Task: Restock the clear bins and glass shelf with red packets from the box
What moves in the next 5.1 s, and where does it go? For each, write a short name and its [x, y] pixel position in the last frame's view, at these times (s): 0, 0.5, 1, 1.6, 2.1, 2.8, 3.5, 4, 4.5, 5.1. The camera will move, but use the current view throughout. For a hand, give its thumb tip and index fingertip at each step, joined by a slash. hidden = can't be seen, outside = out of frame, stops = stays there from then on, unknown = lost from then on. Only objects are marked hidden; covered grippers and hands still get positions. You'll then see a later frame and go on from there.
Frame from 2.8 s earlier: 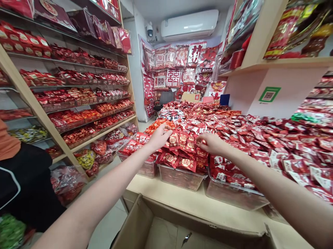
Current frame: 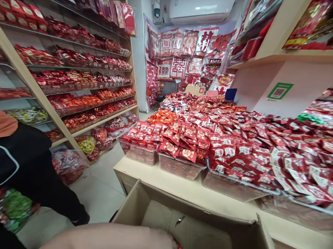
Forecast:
red packet with gold emblem: hidden hidden hidden [201, 188] [176, 143] [174, 128] stops

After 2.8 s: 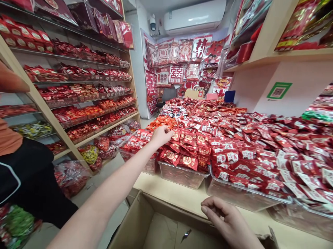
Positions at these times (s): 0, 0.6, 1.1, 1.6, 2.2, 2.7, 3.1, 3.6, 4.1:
red packet with gold emblem: hidden hidden hidden hidden [203, 205] [199, 203] [197, 196] [211, 159] [205, 161]
right hand: [204, 207]/[204, 214] [198, 216]/[198, 224] [198, 219]/[197, 224] [196, 218]/[197, 224] [204, 206]/[202, 210] [203, 201]/[200, 209] [202, 201]/[198, 193] [217, 159]/[219, 156] [211, 157]/[210, 157]

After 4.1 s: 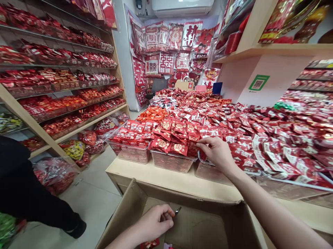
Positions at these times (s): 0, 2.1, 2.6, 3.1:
red packet with gold emblem: [150, 243] [150, 243] outside [174, 197]
left hand: [172, 224]/[175, 221] [181, 189]/[184, 186] outside/[172, 237] [177, 211]/[180, 183]
right hand: [199, 143]/[197, 144] [197, 163]/[196, 163] [186, 230]/[182, 222] [178, 201]/[177, 200]

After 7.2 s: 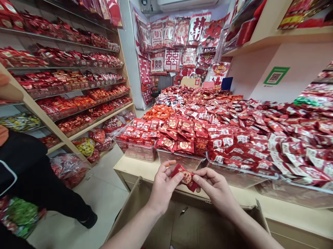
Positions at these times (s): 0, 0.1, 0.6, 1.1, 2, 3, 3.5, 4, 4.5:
red packet with gold emblem: [185, 178] [186, 181] [144, 242] outside [152, 229] [168, 193] [166, 192] [165, 184] [172, 158]
red packet with gold emblem: hidden hidden outside outside [175, 212] [183, 177] [183, 178] [183, 178] [155, 179]
left hand: [183, 174]/[176, 162] [182, 175]/[177, 167] outside/[153, 243] outside [172, 206]/[169, 211] [179, 173]/[176, 178] [178, 176]/[173, 180] [170, 166]/[170, 174] unknown
right hand: [193, 176]/[193, 176] [192, 179]/[192, 179] outside outside [178, 224]/[172, 208] [187, 178]/[187, 174] [190, 175]/[188, 175] [187, 174]/[188, 176] [161, 165]/[163, 165]

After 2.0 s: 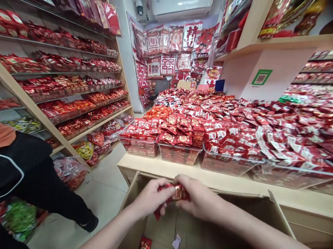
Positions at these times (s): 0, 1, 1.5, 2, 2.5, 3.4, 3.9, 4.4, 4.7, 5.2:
red packet with gold emblem: [159, 206] [171, 177] [169, 176] [168, 170] [173, 147] [179, 118] [172, 113] [175, 131] [176, 134] [170, 118]
red packet with gold emblem: [178, 192] [184, 163] [183, 164] [184, 161] [162, 154] [193, 116] [192, 117] [196, 120] stops
left hand: [175, 187]/[172, 192] [179, 160]/[178, 165] [179, 163]/[174, 167] [171, 155]/[172, 163] unknown
right hand: [181, 200]/[175, 188] [187, 162]/[186, 160] [189, 160]/[188, 162] [187, 158]/[187, 161] [165, 146]/[167, 148] [191, 113]/[192, 116] [193, 115]/[193, 116] [197, 119]/[198, 121] [180, 138]/[180, 140] [197, 122]/[199, 121]

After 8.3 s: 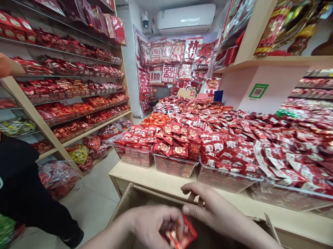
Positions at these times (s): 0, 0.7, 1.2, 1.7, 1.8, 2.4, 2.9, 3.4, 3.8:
red packet with gold emblem: [181, 234] [179, 181] [177, 182] [173, 187] [174, 187] [175, 187] [178, 184] [177, 190] [178, 192]
left hand: outside/[179, 233] [178, 179]/[179, 176] [176, 182]/[176, 180] [175, 183]/[174, 175] [175, 186]/[174, 173] [176, 186]/[174, 171] [174, 177]/[173, 170] [178, 187]/[179, 174] [179, 190]/[180, 175]
right hand: [184, 209]/[180, 194] [183, 176]/[184, 181] [179, 183]/[180, 188] [178, 196]/[173, 191] [176, 198]/[173, 194] [178, 186]/[181, 184] [181, 182]/[186, 181] [177, 190]/[178, 186] [177, 191]/[180, 190]

